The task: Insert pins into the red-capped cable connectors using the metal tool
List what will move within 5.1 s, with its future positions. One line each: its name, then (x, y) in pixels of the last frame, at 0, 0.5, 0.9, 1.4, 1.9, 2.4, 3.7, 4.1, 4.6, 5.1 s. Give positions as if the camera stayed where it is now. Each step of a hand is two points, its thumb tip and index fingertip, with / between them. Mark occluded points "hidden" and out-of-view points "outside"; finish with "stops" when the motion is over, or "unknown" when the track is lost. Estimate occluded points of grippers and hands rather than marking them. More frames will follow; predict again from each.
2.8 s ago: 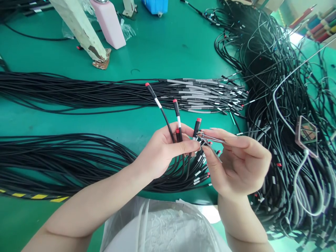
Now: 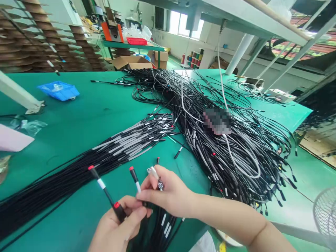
small metal tool: (156, 179) (149, 181) (148, 181) (143, 194) (144, 197) (145, 195) (150, 180) (143, 190) (141, 199) (145, 194)
handful of red-capped black cables: (121, 206) (111, 210) (114, 210) (119, 209) (116, 212) (118, 210) (127, 200) (116, 207) stops
left hand: (148, 200)/(141, 207) (131, 199)/(134, 205) (135, 204)/(138, 195) (140, 205)/(138, 197) (140, 207)/(134, 206) (135, 204)/(140, 203) (150, 211)/(151, 205) (137, 204)/(137, 196) (137, 204)/(135, 199) (136, 202)/(136, 201)
right hand: (132, 223)/(152, 187) (136, 194)/(151, 194) (150, 184)/(146, 166) (148, 205)/(143, 189) (148, 206)/(143, 197) (148, 203)/(145, 190) (145, 187)/(147, 194) (147, 198)/(147, 183) (146, 209)/(140, 198) (147, 204)/(146, 189)

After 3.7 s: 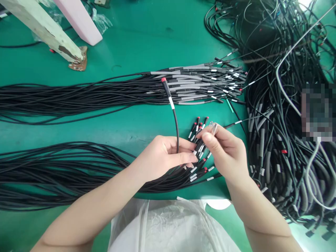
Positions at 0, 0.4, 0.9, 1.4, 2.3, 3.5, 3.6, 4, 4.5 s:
small metal tool: (212, 130) (207, 136) (201, 143) (206, 141) (263, 129) outside outside outside outside
handful of red-capped black cables: (177, 134) (170, 134) (170, 134) (171, 134) (171, 124) (191, 127) stops
left hand: (201, 157)/(199, 152) (194, 144)/(191, 137) (194, 144)/(189, 138) (194, 142)/(192, 141) (189, 133)/(188, 130) (195, 147)/(200, 141) (195, 146)/(200, 141) (195, 143)/(199, 141) (196, 141)/(199, 141)
right hand: (204, 134)/(198, 141) (203, 145)/(224, 132) (196, 152)/(211, 142) (199, 149)/(219, 137) (258, 130)/(241, 128) (311, 108)/(329, 110) (310, 107)/(331, 110) (314, 111)/(335, 111) (312, 116)/(333, 113)

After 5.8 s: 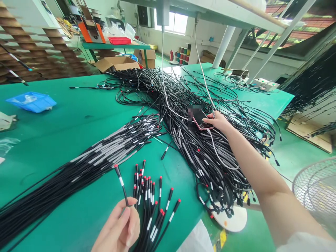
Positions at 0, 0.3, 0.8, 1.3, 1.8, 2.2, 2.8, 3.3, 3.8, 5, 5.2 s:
small metal tool: (214, 115) (216, 114) (216, 114) (213, 114) (209, 115) (210, 114) (196, 142) (167, 198) (156, 216) (143, 217) (141, 220)
handful of red-capped black cables: hidden hidden (134, 203) (134, 203) (133, 202) (133, 204) (134, 206) (155, 213) (138, 234) (125, 239) (127, 237)
right hand: (202, 121)/(208, 117) (206, 115)/(208, 115) (207, 116)/(209, 115) (200, 114)/(203, 115) (200, 118)/(202, 117) (202, 117)/(202, 117) (208, 112)/(210, 114) (148, 219)/(167, 205) outside/(156, 223) (147, 226)/(146, 212) (146, 228)/(145, 214)

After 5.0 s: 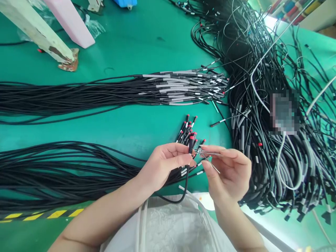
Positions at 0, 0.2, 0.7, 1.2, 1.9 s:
right hand: (202, 164)/(224, 155) (200, 164)/(221, 155) (200, 161)/(216, 157) (196, 165)/(217, 158) (199, 165)/(213, 162)

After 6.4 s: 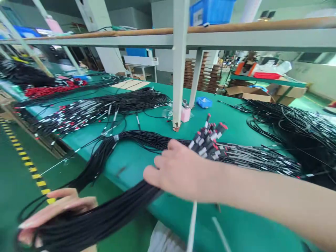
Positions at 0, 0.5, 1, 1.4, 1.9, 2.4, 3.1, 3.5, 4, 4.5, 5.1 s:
large bundle of red-capped black cables: (121, 209) (145, 142) stops
bundle of grey-sleeved black cables: (231, 154) (231, 154) (231, 154) (233, 148) (253, 150) (281, 167) (237, 158) (228, 155) (213, 155) (213, 150) (216, 150)
right hand: (161, 173)/(157, 177) (168, 131)/(166, 126) (226, 189)/(221, 185) (313, 227)/(305, 223) (308, 224)/(300, 223) (309, 225)/(300, 225) (309, 229)/(298, 228) (305, 227)/(296, 227) (302, 223)/(295, 226) stops

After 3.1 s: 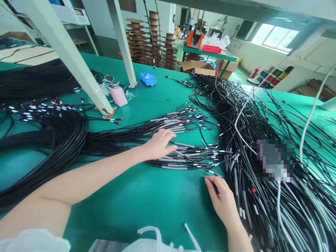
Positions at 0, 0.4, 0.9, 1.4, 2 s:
left hand: (176, 147)/(176, 138) (160, 180)/(165, 169) (170, 129)/(164, 119) (158, 107)/(158, 111) (163, 127)/(161, 120)

